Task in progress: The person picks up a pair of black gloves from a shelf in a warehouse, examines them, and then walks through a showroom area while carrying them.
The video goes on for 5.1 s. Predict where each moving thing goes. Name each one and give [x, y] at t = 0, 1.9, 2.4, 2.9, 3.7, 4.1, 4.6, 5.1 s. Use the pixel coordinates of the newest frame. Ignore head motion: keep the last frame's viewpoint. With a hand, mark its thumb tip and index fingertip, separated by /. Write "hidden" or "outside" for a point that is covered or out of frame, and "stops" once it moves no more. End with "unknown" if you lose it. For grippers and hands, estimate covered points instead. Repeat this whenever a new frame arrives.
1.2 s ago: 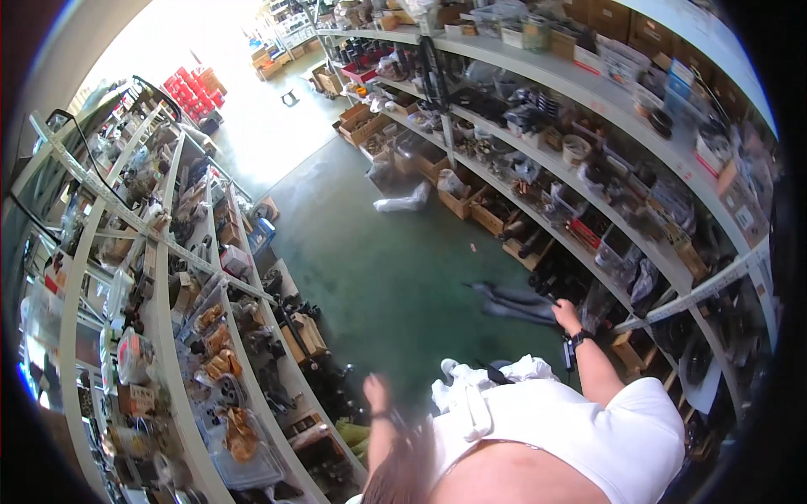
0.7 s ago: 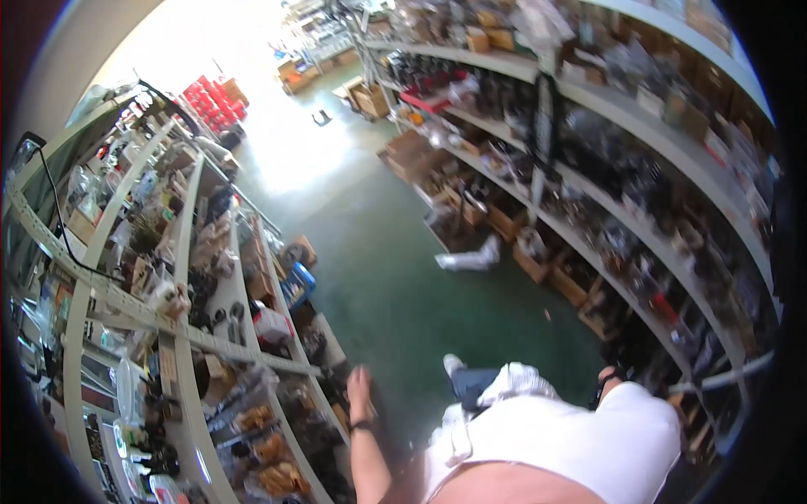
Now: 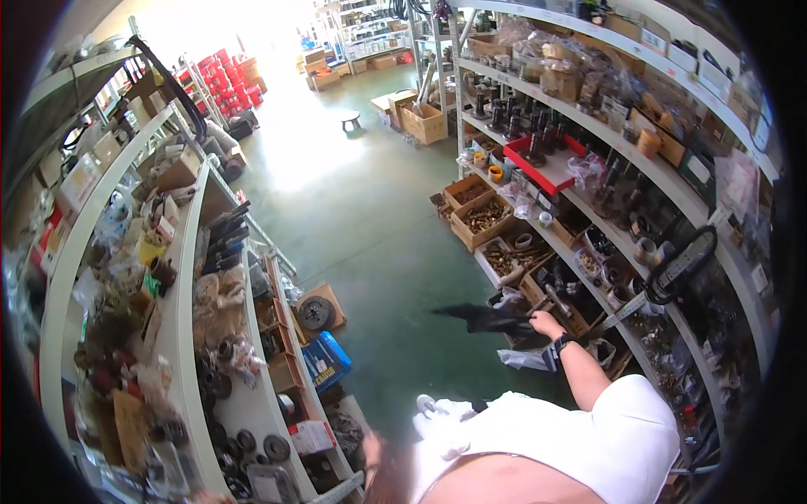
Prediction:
pair of black gloves: [489, 319] [393, 182] [342, 145] [347, 132] [354, 115] [362, 136] [369, 91] [376, 93]
left hand: [372, 428]/[379, 433] [241, 94]/[227, 92] unknown
right hand: [527, 323]/[528, 323] [387, 172]/[390, 175] [361, 136]/[366, 138] [376, 151]/[379, 154] [361, 111]/[364, 114] [367, 131]/[368, 135] [369, 93]/[370, 95] [377, 91]/[378, 94]

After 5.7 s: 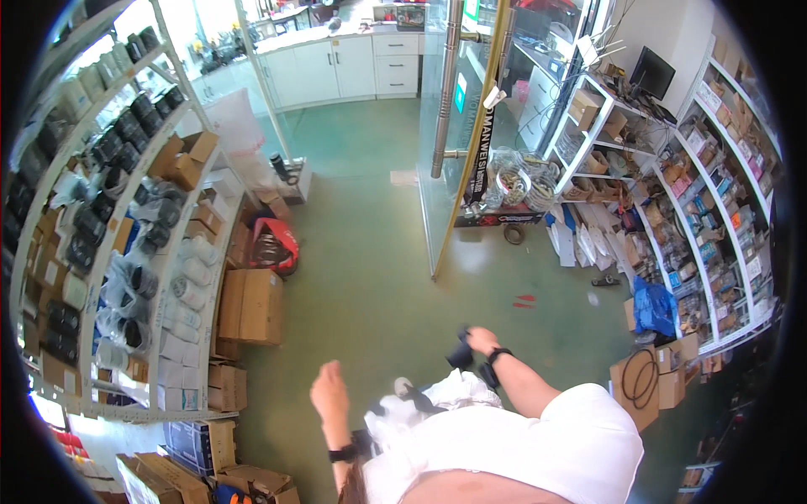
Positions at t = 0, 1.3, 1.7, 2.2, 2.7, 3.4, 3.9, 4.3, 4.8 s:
pair of black gloves: [462, 350] hidden hidden [399, 140] [339, 103] [203, 103] [165, 107] [146, 115] [135, 131]
left hand: [335, 370]/[336, 373] outside outside [294, 67]/[293, 63] [322, 186]/[330, 186] [209, 129]/[204, 134] [172, 122]/[167, 123] [153, 126]/[152, 128] [134, 137]/[133, 139]
right hand: [469, 341]/[470, 340] [419, 247]/[419, 250] [439, 203]/[439, 207] [415, 142]/[416, 145] [338, 96]/[341, 97] [205, 95]/[207, 96] [160, 95]/[160, 98] [143, 104]/[142, 108] [134, 125]/[135, 126]

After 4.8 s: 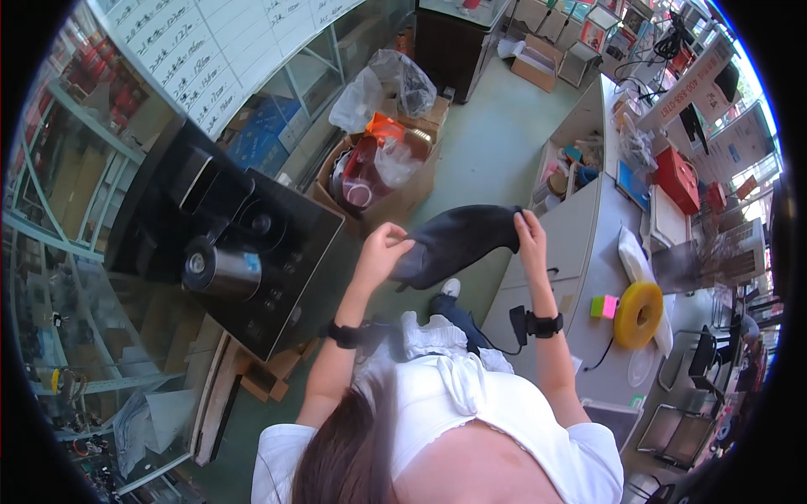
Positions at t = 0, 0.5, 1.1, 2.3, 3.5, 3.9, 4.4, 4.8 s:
pair of black gloves: [456, 241] [485, 148] [551, 107] [593, 95] [591, 115] [591, 121] [612, 157] [619, 187]
left hand: [410, 246]/[403, 240] [487, 139]/[483, 133] [466, 83]/[458, 86] [548, 18]/[544, 17] [670, 124]/[667, 124] [679, 160]/[676, 159] [670, 193]/[670, 192] [680, 271]/[678, 267]
right hand: [516, 218]/[513, 220] [492, 150]/[492, 142] [555, 101]/[558, 101] [600, 97]/[602, 104] [593, 117]/[589, 119] [594, 126]/[589, 125] [614, 154]/[607, 154] [621, 190]/[615, 185]

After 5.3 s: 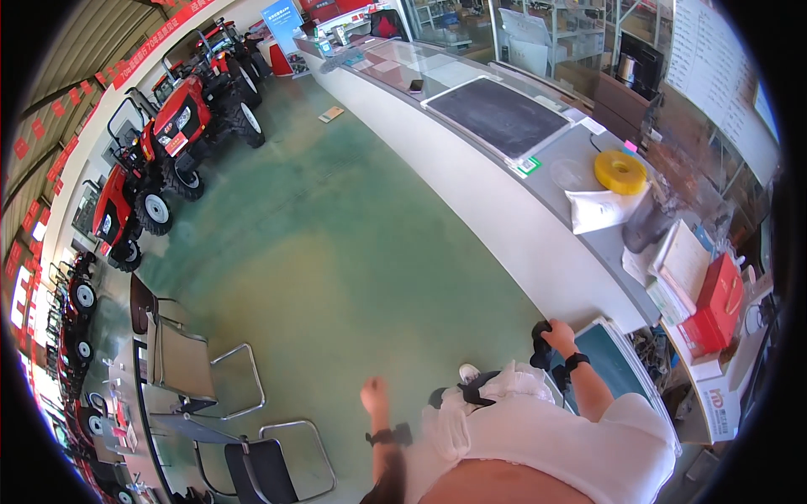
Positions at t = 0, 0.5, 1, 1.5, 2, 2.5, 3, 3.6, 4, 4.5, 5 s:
pair of black gloves: [541, 344] [499, 314] [445, 290] [330, 237] [333, 259] [271, 243] [253, 244] [229, 239] [186, 240] [178, 252] [174, 271]
left hand: [380, 381]/[380, 385] [339, 425]/[344, 428] [282, 307]/[287, 311] [307, 392]/[308, 398] [230, 339]/[235, 341] [199, 261]/[201, 264] [144, 248]/[150, 247] [113, 239]/[121, 241] [105, 244]/[108, 245] [110, 270]/[112, 267] [152, 331]/[153, 334]
right hand: [543, 336]/[548, 329] [503, 306]/[511, 304] [442, 284]/[451, 285] [335, 233]/[342, 229] [328, 249]/[337, 251] [270, 243]/[276, 241] [251, 241]/[257, 238] [226, 239]/[232, 237] [185, 238]/[188, 237] [177, 248]/[180, 246] [172, 272]/[176, 270]

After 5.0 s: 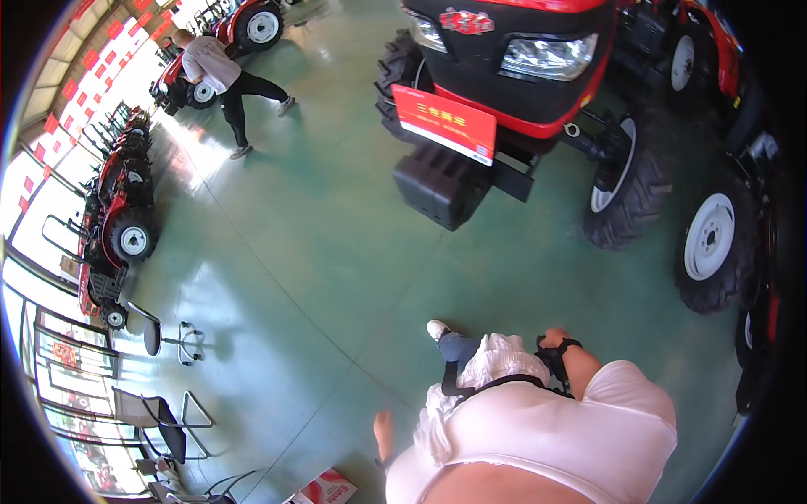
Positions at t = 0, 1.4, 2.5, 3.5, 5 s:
pair of black gloves: [542, 344] [395, 157] [421, 109] [405, 33] hidden
left hand: [388, 411]/[384, 408] [287, 166]/[287, 170] [359, 131]/[362, 130] [383, 59]/[383, 59] [415, 33]/[414, 35]
right hand: [540, 345]/[544, 339] [394, 158]/[400, 157] [419, 107]/[426, 109] [406, 35]/[411, 34] [486, 68]/[489, 72]

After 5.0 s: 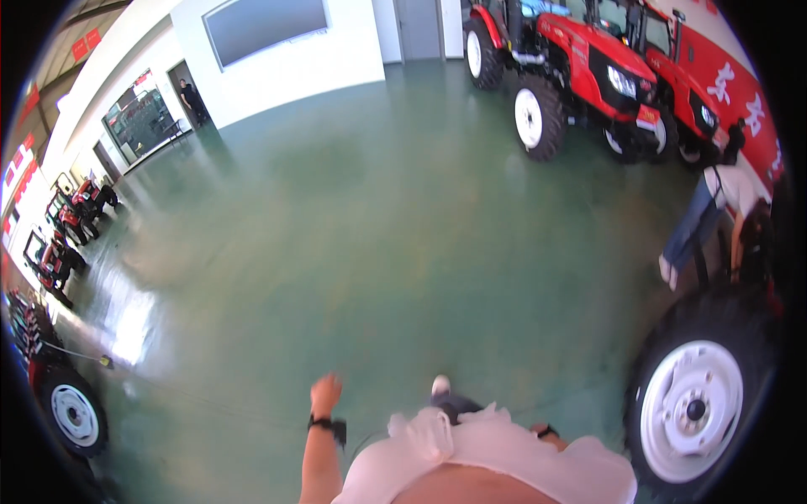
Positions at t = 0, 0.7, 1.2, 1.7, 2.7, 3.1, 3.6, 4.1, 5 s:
pair of black gloves: hidden [521, 309] [529, 282] [483, 193] [440, 114] [487, 146] [467, 120] [471, 107] [484, 72]
left hand: [340, 387]/[335, 382] [386, 324]/[385, 326] [386, 272]/[384, 273] [379, 301]/[379, 303] [378, 213]/[376, 217] [386, 121]/[386, 123] [381, 153]/[379, 156] [388, 107]/[387, 106] [414, 92]/[411, 94]
right hand: [521, 427]/[526, 427] [530, 307]/[535, 306] [525, 283]/[531, 286] [499, 197]/[504, 196] [451, 118]/[454, 117] [483, 145]/[487, 149] [468, 118]/[472, 121] [473, 104]/[477, 107] [486, 73]/[489, 76]

